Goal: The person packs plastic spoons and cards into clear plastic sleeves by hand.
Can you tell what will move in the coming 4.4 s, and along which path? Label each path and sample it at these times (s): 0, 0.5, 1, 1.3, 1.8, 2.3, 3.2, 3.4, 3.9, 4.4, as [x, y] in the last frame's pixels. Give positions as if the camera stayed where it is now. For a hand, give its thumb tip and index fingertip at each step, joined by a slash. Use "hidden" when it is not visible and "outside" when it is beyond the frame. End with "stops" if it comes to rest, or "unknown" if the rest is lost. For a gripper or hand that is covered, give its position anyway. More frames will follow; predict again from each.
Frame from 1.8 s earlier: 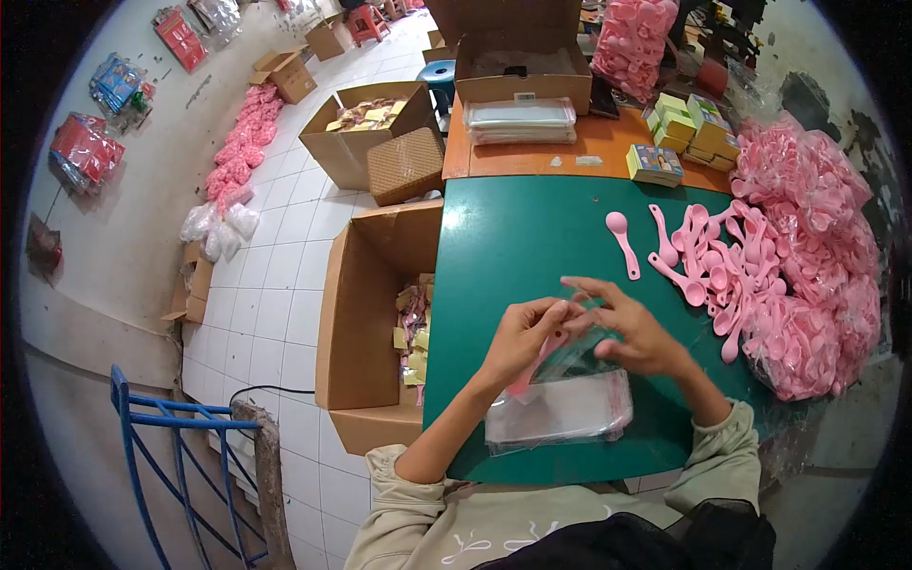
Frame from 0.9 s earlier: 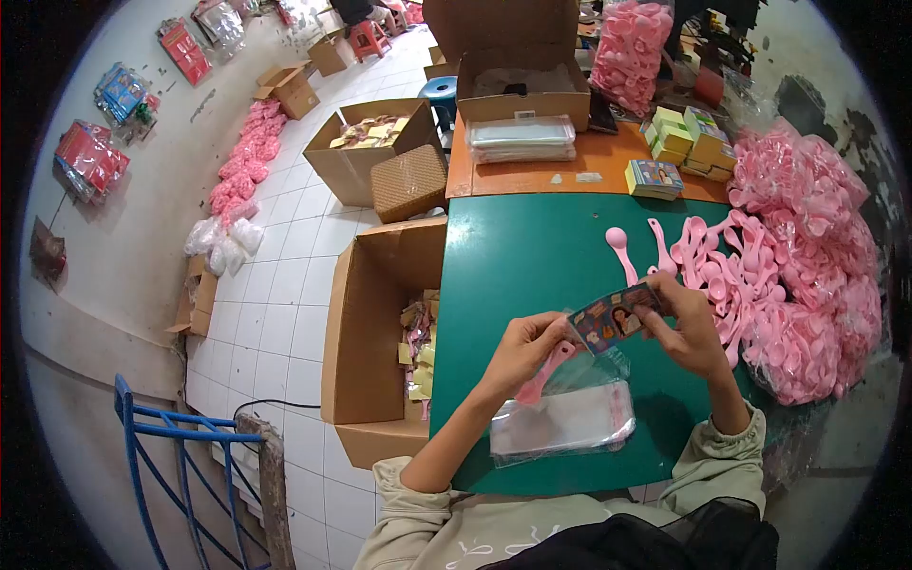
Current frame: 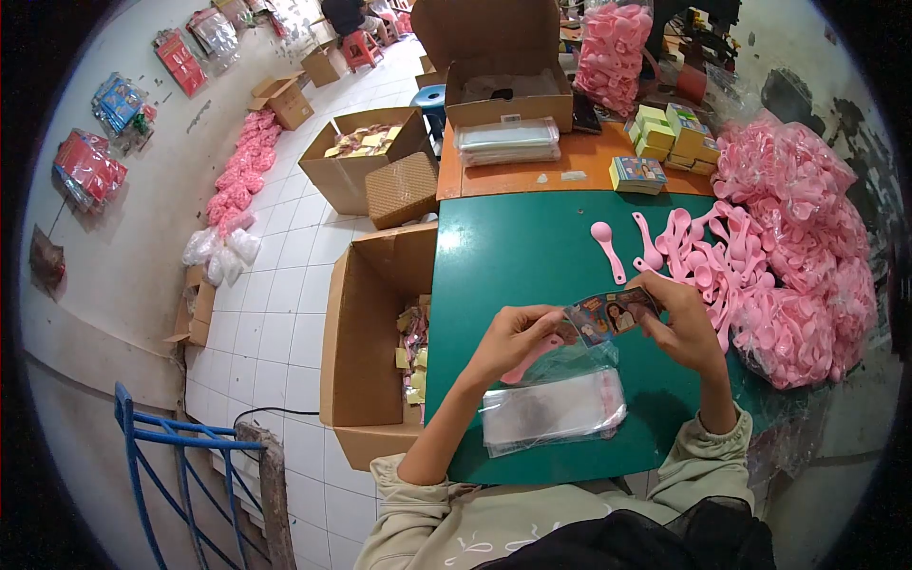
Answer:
pink plastic spoon: [530, 359] [552, 348] [549, 329] [558, 325] [573, 302] [573, 311] [572, 326] [572, 330] [577, 319] [574, 327]
picture card with yellow back: [613, 313] [569, 334] [564, 309] [558, 305] [554, 272] [558, 273] [554, 295] stops
clear plastic sleeve: [554, 348] [552, 348] [560, 317] [562, 314] [558, 290] [561, 290] [557, 306] stops
left hand: [559, 314]/[571, 323] [566, 333]/[562, 293] [529, 322]/[525, 279] [533, 327]/[530, 279] [530, 314]/[518, 289] [532, 327]/[533, 301] [546, 331]/[541, 298] [548, 338]/[560, 327] [549, 330]/[562, 325] [553, 337]/[547, 335]
right hand: [638, 312]/[631, 298] [586, 343]/[589, 336] [593, 318]/[610, 316] [591, 311]/[597, 309] [576, 307]/[575, 290] [572, 352]/[570, 340] [634, 357]/[636, 344] [812, 306]/[810, 298] [596, 342]/[602, 314] [583, 328]/[585, 328]

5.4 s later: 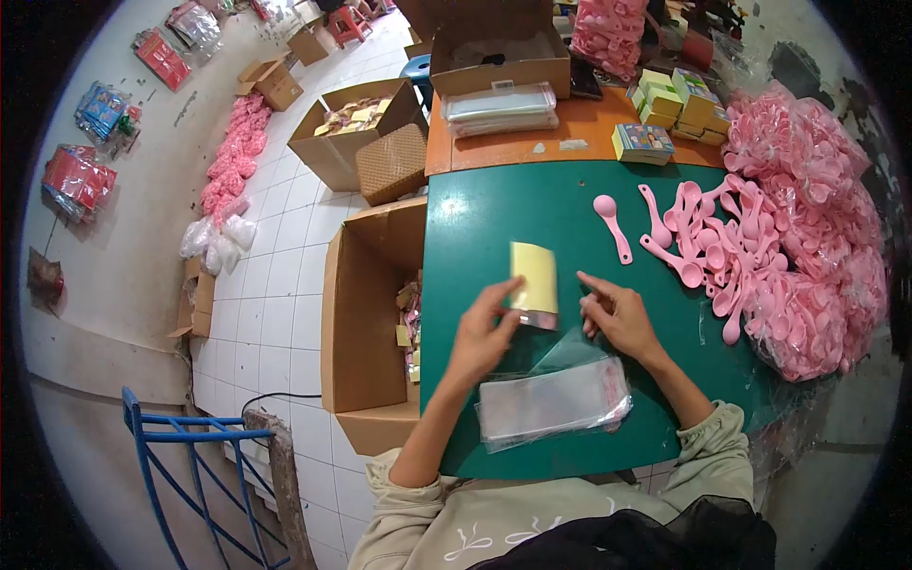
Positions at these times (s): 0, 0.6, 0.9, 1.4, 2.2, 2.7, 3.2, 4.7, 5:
pink plastic spoon: [613, 227] [593, 256] [617, 255] [635, 260] [619, 279] [594, 279] [528, 274] [522, 286] [527, 291]
picture card with yellow back: hidden hidden hidden hidden hidden hidden hidden [620, 197] [601, 237]
clear plastic sleeve: [573, 353] [591, 322] [591, 323] [570, 327] [561, 329] [582, 294] [537, 254] [541, 272] [541, 282]
left hand: [513, 313]/[513, 278] [589, 314]/[572, 291] [590, 311]/[580, 295] [587, 286]/[584, 276] [588, 288]/[590, 267] [601, 246]/[607, 246] [548, 215]/[565, 234] [551, 222]/[568, 236] [559, 234]/[568, 247]
right hand: [586, 302]/[582, 276] [615, 278]/[615, 265] [645, 248]/[644, 245] [677, 243]/[683, 241] [651, 257]/[661, 252] [624, 242]/[635, 234] [608, 209]/[568, 221] [645, 208]/[645, 198] [631, 239]/[631, 225]

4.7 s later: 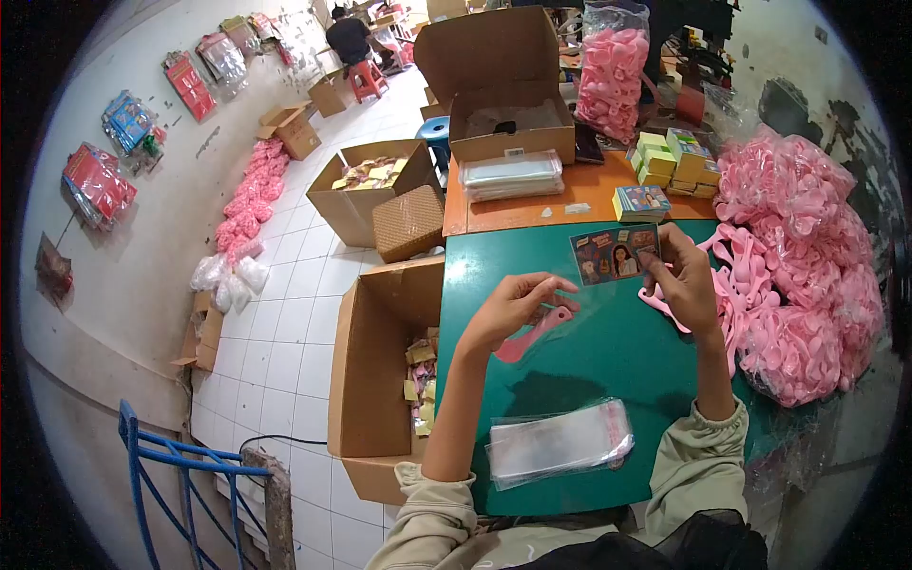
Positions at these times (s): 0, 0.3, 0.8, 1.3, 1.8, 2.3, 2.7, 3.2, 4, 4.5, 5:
pink plastic spoon: [532, 335] [536, 340] [553, 358] [571, 329] [591, 321] [574, 365] hidden hidden [575, 351] [587, 356] [587, 354]
picture card with yellow back: [616, 254] [601, 290] [584, 330] [588, 306] [583, 302] [558, 329] [559, 330] [561, 328] stops
clear plastic sleeve: [549, 322] [549, 331] [562, 351] [585, 315] [594, 310] [559, 345] [559, 344] [563, 337] [565, 340] [570, 335] [568, 333]
left hand: [557, 278]/[572, 290] [564, 288]/[572, 300] [588, 318]/[583, 276] [546, 328]/[551, 267] [549, 316]/[548, 255] [546, 364]/[539, 331] [549, 370]/[540, 331] [555, 370]/[538, 324] [551, 366]/[538, 322] [558, 371]/[551, 365] [557, 360]/[549, 357]
right hand: [638, 261]/[638, 253] [626, 289]/[626, 278] [602, 330]/[595, 321] [616, 309]/[631, 306] [622, 302]/[624, 300] [569, 381]/[564, 367] [560, 403]/[563, 388] [558, 401]/[559, 389] [608, 371]/[611, 345] [594, 362]/[600, 357] [592, 345]/[598, 346]

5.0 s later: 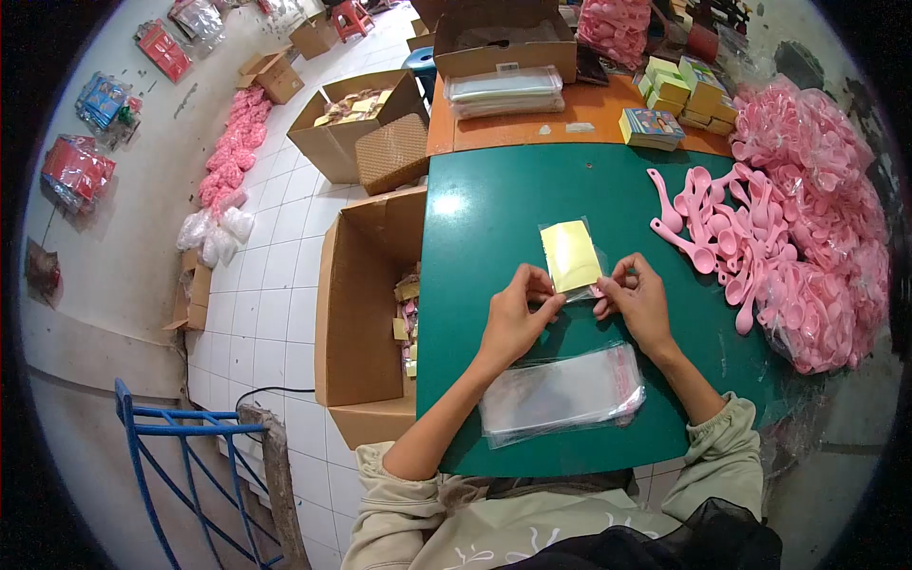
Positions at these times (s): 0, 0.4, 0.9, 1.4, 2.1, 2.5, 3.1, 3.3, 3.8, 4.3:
pink plastic spoon: [596, 289] [592, 291] [436, 268] hidden hidden hidden hidden hidden hidden hidden
pink plastic spoon: [684, 245] [684, 245] [703, 255] [650, 257] [626, 292] [621, 293] [598, 310] [542, 339] [522, 348] [521, 352]
picture card with yellow back: [571, 255] [568, 256] [407, 235] hidden hidden hidden hidden hidden hidden hidden
picture card with yellow back: hidden hidden hidden hidden hidden hidden hidden hidden [652, 125] [606, 231]
clear plastic sleeve: [573, 262] [569, 263] [409, 240] hidden hidden hidden hidden hidden hidden hidden
clear plastic sleeve: hidden hidden hidden [570, 385] [561, 356] [559, 355] [575, 330] [552, 327] [548, 319] [544, 337]
left hand: [560, 294]/[550, 291] [557, 302]/[555, 268] [407, 277]/[391, 248] [592, 363]/[590, 341] [578, 317]/[569, 284] [580, 320]/[574, 291] [567, 311]/[573, 331] [555, 298]/[569, 319] [538, 292]/[561, 307] [545, 292]/[564, 303]
right hand: [602, 278]/[607, 280] [599, 282]/[594, 262] [651, 240]/[656, 217] [654, 259]/[649, 237] [660, 258]/[664, 247] [656, 262]/[663, 252] [631, 278]/[636, 272] [612, 325]/[581, 311] [666, 122]/[678, 124] [639, 224]/[633, 209]

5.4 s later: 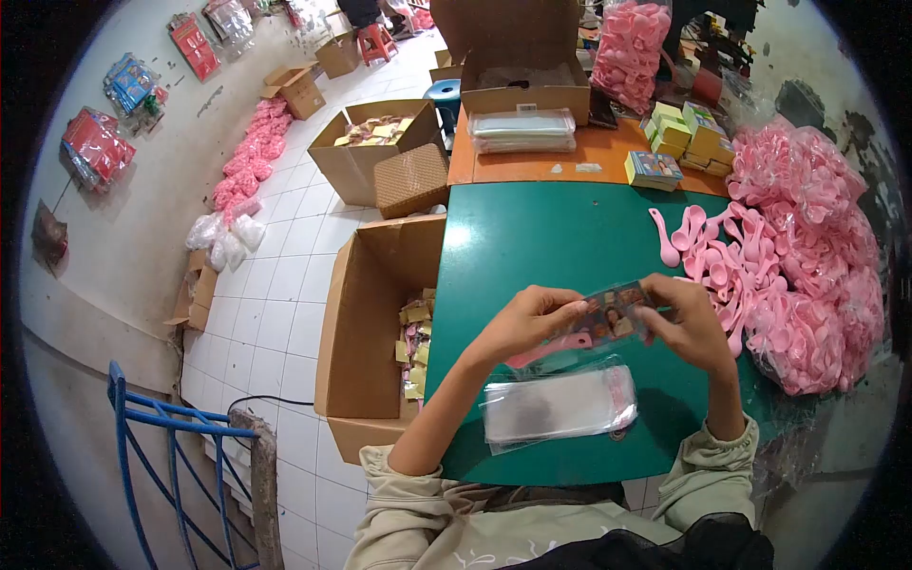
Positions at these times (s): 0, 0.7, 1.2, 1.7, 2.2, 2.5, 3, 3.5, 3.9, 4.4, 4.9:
pink plastic spoon: [549, 349] [571, 325] [574, 323] [572, 325] [593, 298] [593, 304] [592, 315] [592, 325] [595, 327] [599, 308] [595, 314]
picture card with yellow back: [611, 313] [591, 310] [594, 308] [592, 313] [597, 285] [585, 270] [584, 274] [580, 287] [581, 288] [576, 277] [576, 280]
clear plastic sleeve: [566, 345] [584, 318] [589, 317] [589, 323] [603, 297] [585, 286] [584, 287] [580, 303] [583, 306] [581, 295] [577, 287]
left hand: [582, 307]/[587, 304] [552, 324]/[551, 277] [553, 322]/[558, 285] [552, 317]/[555, 306] [555, 308]/[546, 275] [560, 324]/[549, 287] [562, 320]/[555, 294] [562, 330]/[565, 295] [574, 334]/[586, 334] [564, 323]/[573, 309] [568, 326]/[558, 319]
right hand: [637, 311]/[633, 303] [615, 314]/[632, 318] [613, 312]/[627, 318] [613, 320]/[620, 320] [624, 300]/[627, 295] [592, 338]/[589, 318] [580, 351]/[584, 339] [629, 361]/[633, 350] [843, 286]/[852, 266] [598, 321]/[603, 307] [602, 310]/[602, 312]

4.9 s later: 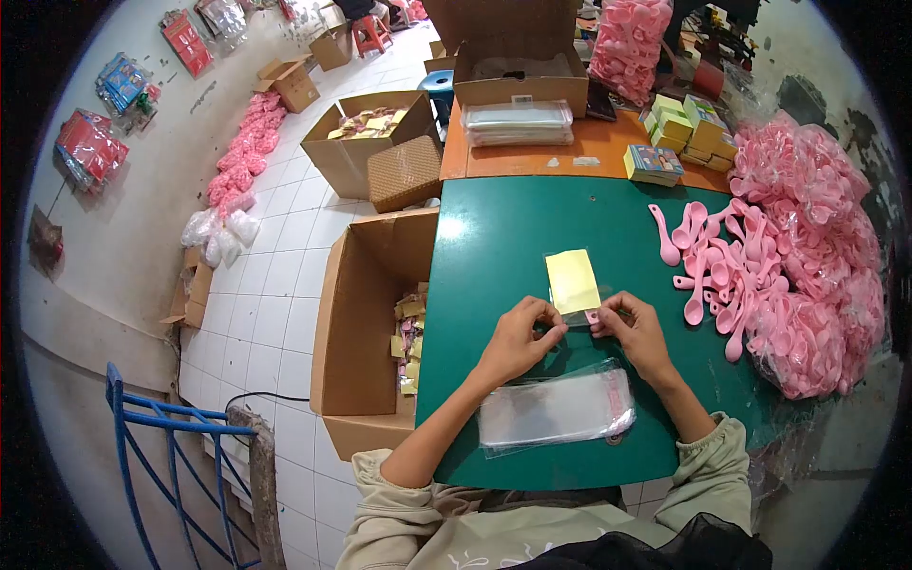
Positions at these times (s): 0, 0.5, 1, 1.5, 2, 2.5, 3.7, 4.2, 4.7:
pink plastic spoon: [593, 316] [590, 315] [413, 301] hidden hidden hidden hidden hidden hidden
pink plastic spoon: [664, 237] [664, 237] [658, 218] [646, 290] [643, 304] [620, 315] [624, 277] [559, 284] [559, 298]
picture card with yellow back: [573, 281] [569, 281] [399, 274] hidden hidden hidden hidden hidden hidden
picture card with yellow back: hidden hidden hidden hidden hidden hidden hidden [655, 162] [640, 210]
clear plastic sleeve: [574, 288] [571, 288] [400, 278] hidden hidden hidden hidden hidden hidden
clear plastic sleeve: hidden hidden hidden [562, 407] [573, 370] [566, 363] [599, 302] [571, 256] [581, 288]
left hand: [564, 329]/[554, 321] [558, 322]/[548, 313] [403, 299]/[388, 278] [592, 376]/[587, 357] [583, 339]/[580, 327] [580, 335]/[575, 316] [603, 272]/[614, 285] [572, 222]/[588, 232] [586, 229]/[603, 242]
right hand: [599, 312]/[600, 313] [598, 305]/[594, 294] [653, 230]/[659, 208] [661, 262]/[658, 239] [664, 283]/[664, 270] [649, 296]/[652, 280] [660, 263]/[662, 241] [672, 156]/[681, 161] [668, 199]/[669, 212]

